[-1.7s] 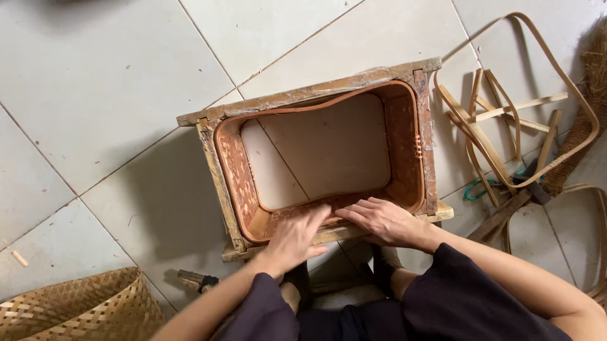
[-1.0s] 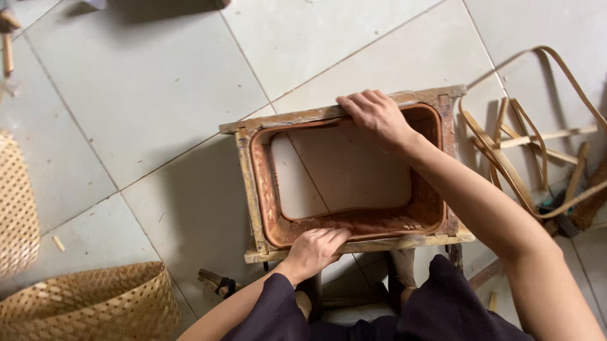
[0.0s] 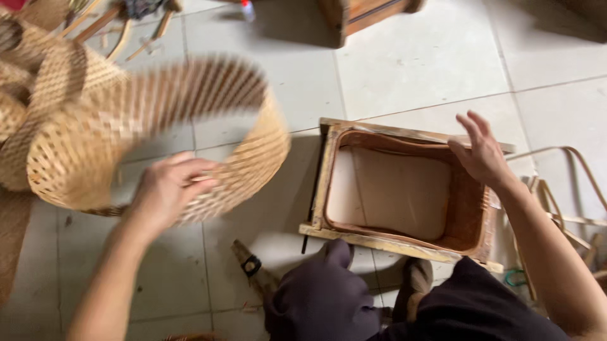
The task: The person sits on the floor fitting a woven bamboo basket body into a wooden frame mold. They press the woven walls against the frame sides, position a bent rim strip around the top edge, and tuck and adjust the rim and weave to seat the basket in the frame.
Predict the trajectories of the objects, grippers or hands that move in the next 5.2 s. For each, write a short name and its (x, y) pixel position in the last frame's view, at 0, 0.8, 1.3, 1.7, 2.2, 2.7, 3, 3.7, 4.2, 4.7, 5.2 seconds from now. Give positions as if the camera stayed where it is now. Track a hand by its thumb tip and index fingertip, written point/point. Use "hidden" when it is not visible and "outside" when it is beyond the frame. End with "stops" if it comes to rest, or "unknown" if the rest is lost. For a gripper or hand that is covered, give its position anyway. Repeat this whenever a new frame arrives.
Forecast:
woven bamboo basket body: (159, 140) (401, 161) (390, 187) (388, 187) (373, 158) (372, 204) (402, 208) (375, 207) (379, 209) stops
left hand: (210, 186)/(210, 172) (353, 208)/(365, 202) (376, 164)/(389, 140) (378, 165)/(385, 150) (311, 135)/(278, 100) (291, 197)/(291, 168) (343, 202)/(341, 173) (340, 186)/(318, 182) (377, 215)/(374, 177) (378, 194)/(382, 192) (392, 209)/(393, 207)
right hand: (451, 144)/(460, 117) (449, 103)/(443, 88) (416, 168)/(408, 164) (408, 191)/(413, 175) (411, 165)/(402, 157) (416, 204)/(403, 190) (433, 202)/(421, 190) (394, 201)/(394, 199) (387, 202)/(389, 198) (431, 210)/(427, 187) (459, 223)/(458, 212)

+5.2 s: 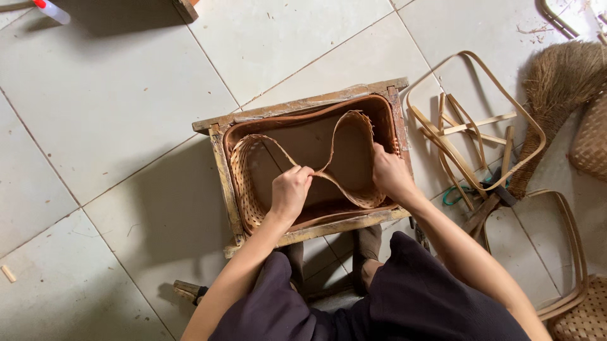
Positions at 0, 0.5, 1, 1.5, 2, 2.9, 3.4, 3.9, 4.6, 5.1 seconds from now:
left hand: (311, 176)/(311, 174) (331, 202)/(322, 168) (240, 141)/(219, 106) (237, 143)/(222, 121) (275, 229)/(264, 199) (332, 242)/(340, 214) (335, 238)/(342, 211) (327, 139)/(311, 91) (309, 122)/(311, 96) (328, 224)/(326, 216)
right hand: (379, 162)/(376, 151) (379, 164)/(383, 142) (305, 151)/(298, 126) (312, 144)/(308, 139) (362, 115)/(369, 77) (392, 105)/(376, 72) (383, 103)/(374, 75) (323, 123)/(318, 110) (318, 145)/(319, 140) (374, 217)/(365, 191)

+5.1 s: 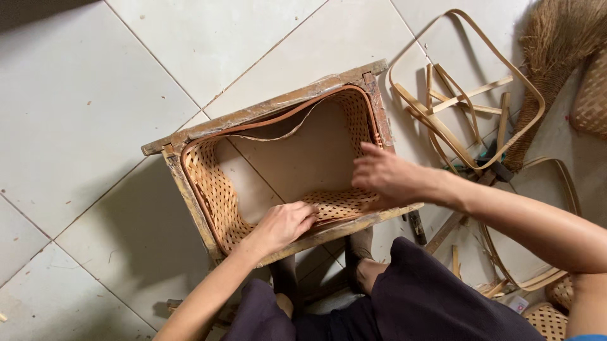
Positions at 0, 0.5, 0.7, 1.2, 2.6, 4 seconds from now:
left hand: (315, 222)/(313, 211) (305, 209)/(314, 200) (305, 212)/(312, 202) (293, 130)/(271, 87) (295, 122)/(273, 94) (288, 122)/(274, 98)
right hand: (362, 210)/(350, 182) (385, 215)/(372, 189) (379, 204)/(384, 197) (279, 152)/(271, 143) (273, 133)/(263, 129) (291, 215)/(284, 213)

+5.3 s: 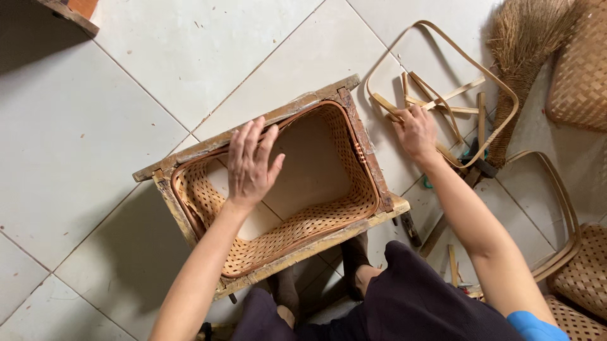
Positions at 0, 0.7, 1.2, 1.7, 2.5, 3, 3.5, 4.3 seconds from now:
bent bamboo rim hoop: (442, 95) (490, 86) (295, 98) (293, 169) (285, 172) (280, 177) stops
left hand: (285, 155)/(272, 125) (355, 187)/(358, 153) (325, 193)/(333, 175) (317, 215)/(321, 210) (301, 213)/(301, 207) (255, 163)/(248, 146) (256, 158)/(259, 155) (251, 141)/(251, 141)
right hand: (393, 120)/(397, 110) (520, 105)/(512, 93) (462, 37)/(424, 9) (300, 119)/(306, 116) (332, 123)/(339, 121) (345, 120)/(331, 109) (349, 153)/(349, 141) (323, 185)/(322, 183)

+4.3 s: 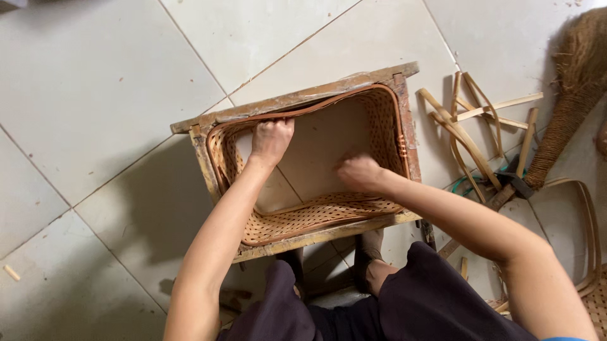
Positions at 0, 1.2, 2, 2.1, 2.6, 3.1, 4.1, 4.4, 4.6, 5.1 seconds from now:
left hand: (284, 119)/(284, 119) (295, 206)/(304, 204) (312, 200)/(317, 194) (305, 209)/(317, 203) (320, 218)/(323, 211) (317, 231)/(317, 225) (289, 115)/(294, 113) (292, 115)/(289, 100) (292, 120)/(287, 101) (294, 119)/(296, 93)
right hand: (347, 178)/(345, 175) (347, 197)/(358, 198) (373, 181)/(383, 182) (374, 184)/(384, 182) (338, 227)/(343, 218) (346, 231)/(329, 216) (315, 111)/(314, 107) (316, 115)/(306, 92) (307, 127)/(298, 86) (313, 105)/(300, 85)

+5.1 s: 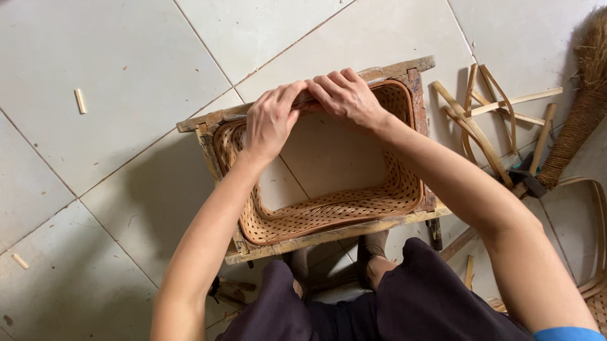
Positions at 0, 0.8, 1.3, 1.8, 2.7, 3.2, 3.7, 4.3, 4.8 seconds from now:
bent bamboo rim hoop: (560, 242) (560, 242) (560, 242) (560, 242) outside (352, 111) (347, 112) (331, 114) (333, 113)
left hand: (301, 111)/(304, 84) (306, 238)/(312, 213) (303, 236)/(302, 214) (296, 229)/(300, 211) (317, 223)/(320, 203) (280, 208)/(281, 194) (268, 211)/(267, 206) (282, 225)/(267, 204) (283, 225)/(268, 205)
right hand: (320, 96)/(307, 75) (337, 222)/(322, 208) (320, 224)/(313, 215) (426, 200)/(423, 190) (543, 259)/(547, 248) (349, 201)/(327, 191) (333, 204)/(310, 197) (320, 203)/(306, 197) (320, 204)/(305, 198)

